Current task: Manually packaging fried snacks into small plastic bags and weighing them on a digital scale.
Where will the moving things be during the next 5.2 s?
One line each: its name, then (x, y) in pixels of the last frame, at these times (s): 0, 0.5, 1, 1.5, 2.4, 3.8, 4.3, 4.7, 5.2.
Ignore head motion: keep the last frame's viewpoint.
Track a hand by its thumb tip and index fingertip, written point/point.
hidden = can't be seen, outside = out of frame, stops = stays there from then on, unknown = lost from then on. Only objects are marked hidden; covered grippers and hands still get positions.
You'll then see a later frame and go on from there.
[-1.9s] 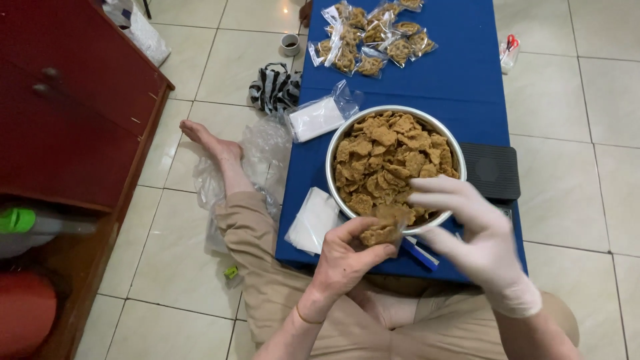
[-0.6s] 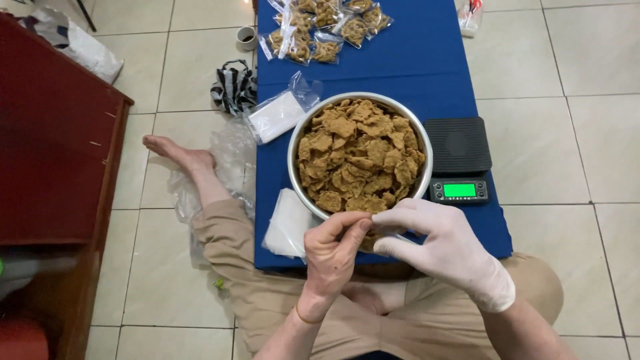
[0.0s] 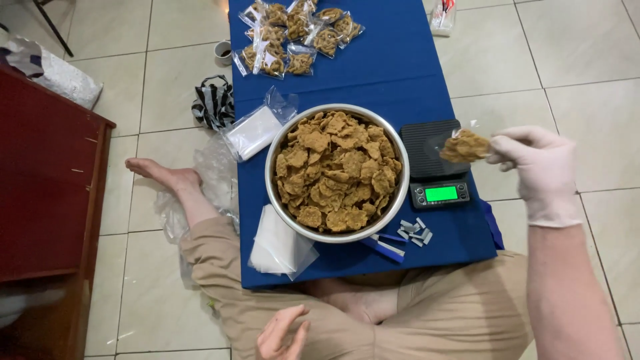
small clear bag filled with fried chips: (463, 147) (438, 146) (438, 149) (438, 149) (438, 149) (365, 264) (344, 225) (343, 220) (352, 227)
left hand: (308, 327)/(302, 309) (262, 329)/(253, 316) (244, 301)/(212, 300) (244, 299)/(207, 300) (246, 298)/(210, 296) (366, 305)/(373, 270) (343, 257)/(328, 226) (305, 234)/(300, 214) (324, 237)/(306, 207)
right hand: (498, 142)/(501, 139) (466, 144)/(466, 145) (531, 185)/(527, 175) (547, 212)/(541, 206) (512, 167)/(508, 160) (372, 290)/(371, 284) (339, 238)/(329, 223) (337, 224)/(329, 217) (341, 216)/(337, 213)

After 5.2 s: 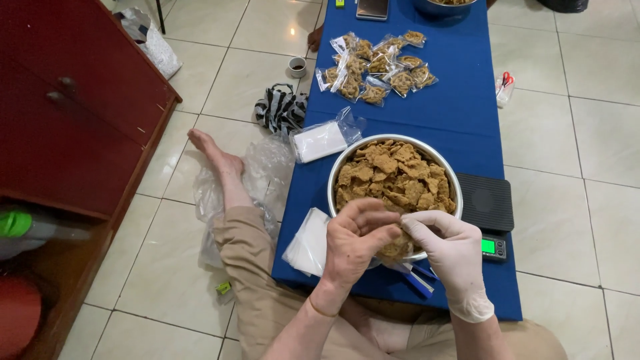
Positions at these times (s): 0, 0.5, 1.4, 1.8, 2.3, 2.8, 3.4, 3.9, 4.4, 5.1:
left hand: (395, 235)/(384, 206) (394, 223)/(382, 218) (370, 229)/(375, 224) (375, 231)/(379, 224) (387, 219)/(382, 212) (387, 212)/(388, 206) (379, 211)/(386, 209) (383, 216)/(393, 214) (382, 224)/(391, 220) (393, 224)/(392, 218)
right hand: (409, 223)/(405, 220) (398, 231)/(395, 213) (404, 236)/(403, 228) (413, 241)/(408, 231) (405, 222)/(406, 206) (411, 212)/(406, 208) (410, 216)/(407, 210) (411, 217)/(410, 213) (416, 220)/(418, 205) (415, 224)/(412, 215)

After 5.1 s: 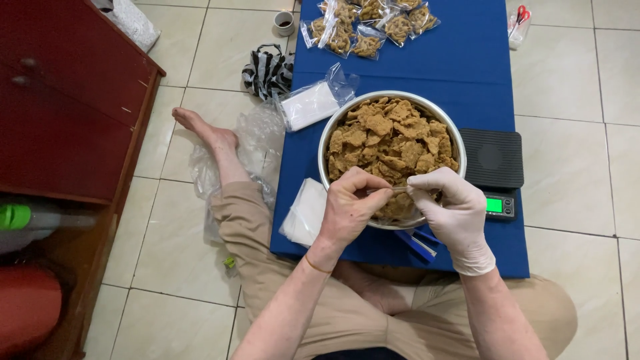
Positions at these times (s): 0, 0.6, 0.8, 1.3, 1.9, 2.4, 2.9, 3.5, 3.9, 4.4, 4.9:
small clear bag filled with fried chips: (398, 205) (376, 200) (386, 204) (385, 204) (407, 211) (403, 209) (404, 211) (404, 208) (401, 202) stops
blue stapler: (418, 244) (418, 244) (418, 244) (412, 250) (490, 179) (439, 173) (438, 170) (439, 169) (438, 163) (427, 162) (414, 159)
left hand: (389, 193)/(388, 186) (363, 184)/(366, 185) (373, 188)/(378, 187) (374, 188)/(378, 187) (400, 196)/(402, 199) (398, 190)/(402, 191) (400, 189)/(404, 192) (406, 187)/(407, 189) (388, 183)/(389, 180) (389, 184)/(390, 183) (388, 185)/(391, 185)
right hand: (412, 190)/(408, 181) (454, 231)/(451, 220) (415, 250)/(429, 233) (418, 264)/(429, 247) (480, 195)/(468, 155) (428, 191)/(428, 154) (426, 189)/(426, 157) (425, 185)/(428, 159) (423, 178)/(428, 153) (412, 177)/(418, 150) (399, 177)/(405, 150)

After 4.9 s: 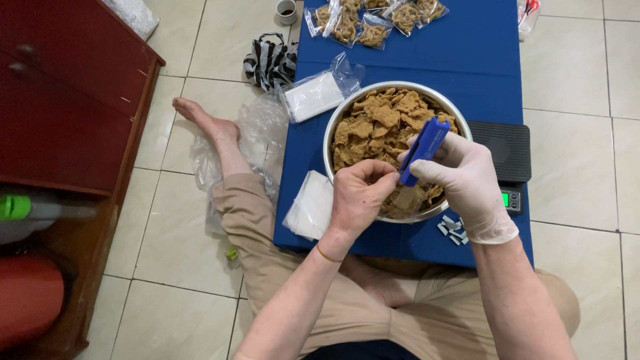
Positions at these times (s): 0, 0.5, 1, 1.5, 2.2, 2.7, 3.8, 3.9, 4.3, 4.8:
small clear bag filled with fried chips: (406, 197) (407, 196) (402, 189) (388, 174) (412, 182) (473, 139) (389, 66) stops
blue stapler: (424, 151) (426, 151) (466, 152) (422, 246) (425, 234) stops
wrapped pack of small plastic bags: (315, 95) (315, 95) (315, 95) (315, 95) (315, 95) (315, 95) (317, 114) (313, 118) stops
left hand: (395, 177)/(398, 177) (392, 176)/(397, 174) (383, 171)/(387, 168) (362, 159)/(363, 154) (388, 168)/(393, 155) (352, 177)/(343, 147) (308, 127)/(276, 92) (287, 153)/(269, 134) (323, 201)/(299, 181) (315, 200)/(300, 193)
right hand: (408, 169)/(414, 141) (411, 169)/(415, 140) (443, 173)/(460, 123) (427, 264)/(428, 233) (467, 228)/(472, 197) (485, 148)/(483, 126) (432, 54)/(433, 43) (453, 59)/(450, 49) (511, 186)/(488, 158) (475, 251)/(447, 229)

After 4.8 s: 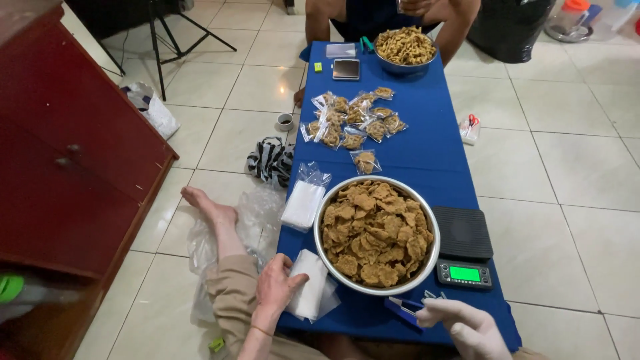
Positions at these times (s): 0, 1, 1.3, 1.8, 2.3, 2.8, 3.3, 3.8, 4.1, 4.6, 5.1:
small clear plastic bag: hidden (302, 276) (307, 298) (339, 320) (337, 323) (313, 303) (332, 300) (336, 302) (339, 308) (349, 297) (321, 286)
left hand: (304, 277)/(290, 271) (292, 265)/(292, 262) (289, 291)/(289, 284) (320, 315)/(325, 302) (314, 321)/(308, 328) (283, 302)/(284, 316) (336, 312)/(326, 328) (338, 323)/(332, 328) (340, 325)/(334, 330) (343, 288)/(334, 299) (316, 272)/(310, 290)
right hand: (454, 323)/(427, 302) (406, 329)/(386, 315) (373, 321)/(363, 314) (361, 324)/(352, 318) (362, 321)/(352, 314) (358, 307)/(353, 289) (331, 334)/(332, 320) (350, 319)/(345, 325) (355, 318)/(352, 325) (366, 298)/(363, 296) (348, 276)/(348, 263)

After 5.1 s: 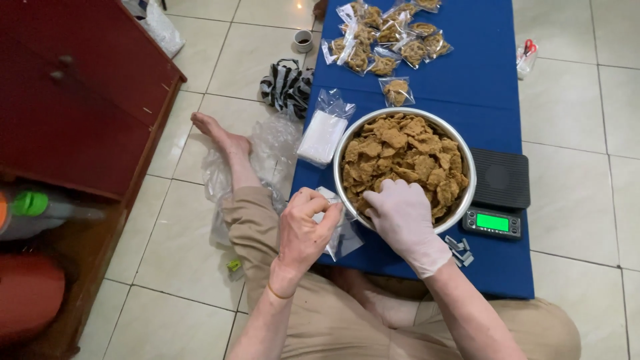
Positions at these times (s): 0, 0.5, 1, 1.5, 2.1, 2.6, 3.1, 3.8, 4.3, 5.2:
small clear plastic bag: (343, 220) (353, 227) (369, 226) (372, 218) (372, 225) (379, 223) (391, 236) (365, 197) (358, 198) (382, 217)
fried chip: (395, 211) (393, 210) (395, 212) (389, 203) (386, 211) (382, 214) (384, 221) (360, 194) (353, 195) (376, 215)
left hand: (338, 205)/(331, 223) (364, 203)/(355, 220) (377, 205)/(373, 220) (382, 211)/(372, 220) (380, 223)/(377, 196) (388, 228)/(384, 201) (403, 234)/(397, 226) (364, 201)/(361, 191) (358, 203)/(354, 191) (390, 226)/(386, 210)
right hand: (369, 213)/(370, 199) (404, 215)/(392, 192) (392, 199)/(397, 185) (391, 204)/(388, 195) (395, 209)/(392, 202) (400, 217)/(383, 208) (403, 216)/(394, 208) (450, 206)/(444, 193) (387, 213)/(398, 212) (397, 212)/(400, 213)

